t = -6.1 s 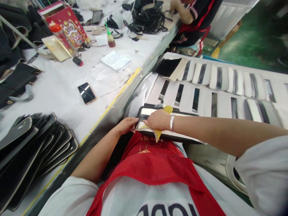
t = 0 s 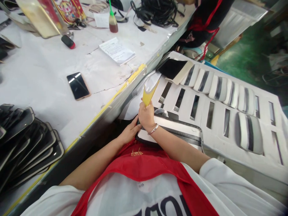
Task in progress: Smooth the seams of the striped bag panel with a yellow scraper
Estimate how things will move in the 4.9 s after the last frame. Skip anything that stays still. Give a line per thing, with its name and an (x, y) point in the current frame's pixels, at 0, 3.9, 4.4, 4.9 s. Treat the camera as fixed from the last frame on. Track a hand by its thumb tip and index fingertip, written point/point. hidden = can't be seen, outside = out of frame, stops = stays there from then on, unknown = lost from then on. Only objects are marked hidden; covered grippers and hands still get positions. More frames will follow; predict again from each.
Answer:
yellow scraper: hidden hidden (220, 177) (208, 166)
black bag with white striped panel: (171, 132) (181, 133) (179, 137) (178, 139)
left hand: (142, 125)/(143, 117) (197, 164)/(207, 151) (200, 165)/(205, 150) (200, 164)/(203, 149)

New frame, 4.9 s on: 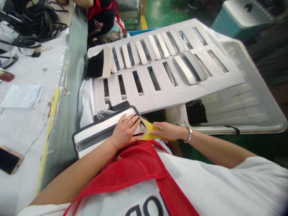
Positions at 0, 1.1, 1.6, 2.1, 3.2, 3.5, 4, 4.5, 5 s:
yellow scraper: (151, 131) (146, 130) (142, 128) (136, 140) (147, 105) (150, 101) (154, 103) (156, 105) (146, 104)
left hand: (141, 136)/(140, 121) (139, 137)/(137, 121) (135, 138)/(137, 131) (127, 144)/(130, 134) (137, 140)/(142, 130) (137, 140)/(142, 131) (138, 141)/(141, 130) (134, 139)/(139, 133) (127, 140)/(118, 120)
right hand: (150, 133)/(155, 133) (143, 131)/(147, 133) (138, 131)/(139, 140) (132, 137)/(129, 144) (139, 110)/(140, 107) (142, 104)/(142, 102) (142, 106)/(143, 104) (144, 109)/(146, 108) (136, 110)/(137, 109)

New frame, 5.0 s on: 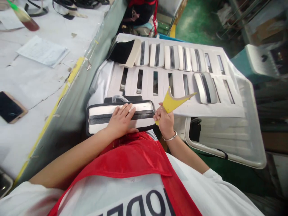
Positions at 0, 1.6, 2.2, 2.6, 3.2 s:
yellow scraper: (171, 104) (159, 91) (173, 108) (170, 126) (170, 133)
left hand: (138, 130)/(136, 109) (148, 128)/(149, 113) (137, 130)/(137, 122) (149, 129)/(143, 122) (147, 129)/(144, 124)
right hand: (160, 106)/(159, 105) (152, 91)/(151, 93) (175, 107)/(170, 113) (157, 130)/(161, 131) (167, 136)/(167, 138)

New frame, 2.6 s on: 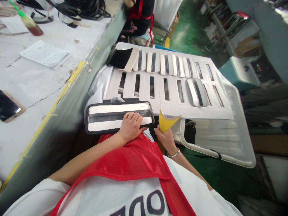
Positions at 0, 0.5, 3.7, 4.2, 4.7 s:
yellow scraper: (166, 124) (166, 130) (54, 103) (48, 98) (42, 97)
left hand: (146, 128)/(140, 121) (144, 127)/(141, 123) (42, 91)/(45, 93) (59, 85)/(46, 78) (140, 130)/(139, 104)
right hand: (154, 128)/(157, 129) (163, 133)/(163, 135) (101, 104)/(103, 107) (108, 104)/(109, 106) (146, 128)/(154, 110)

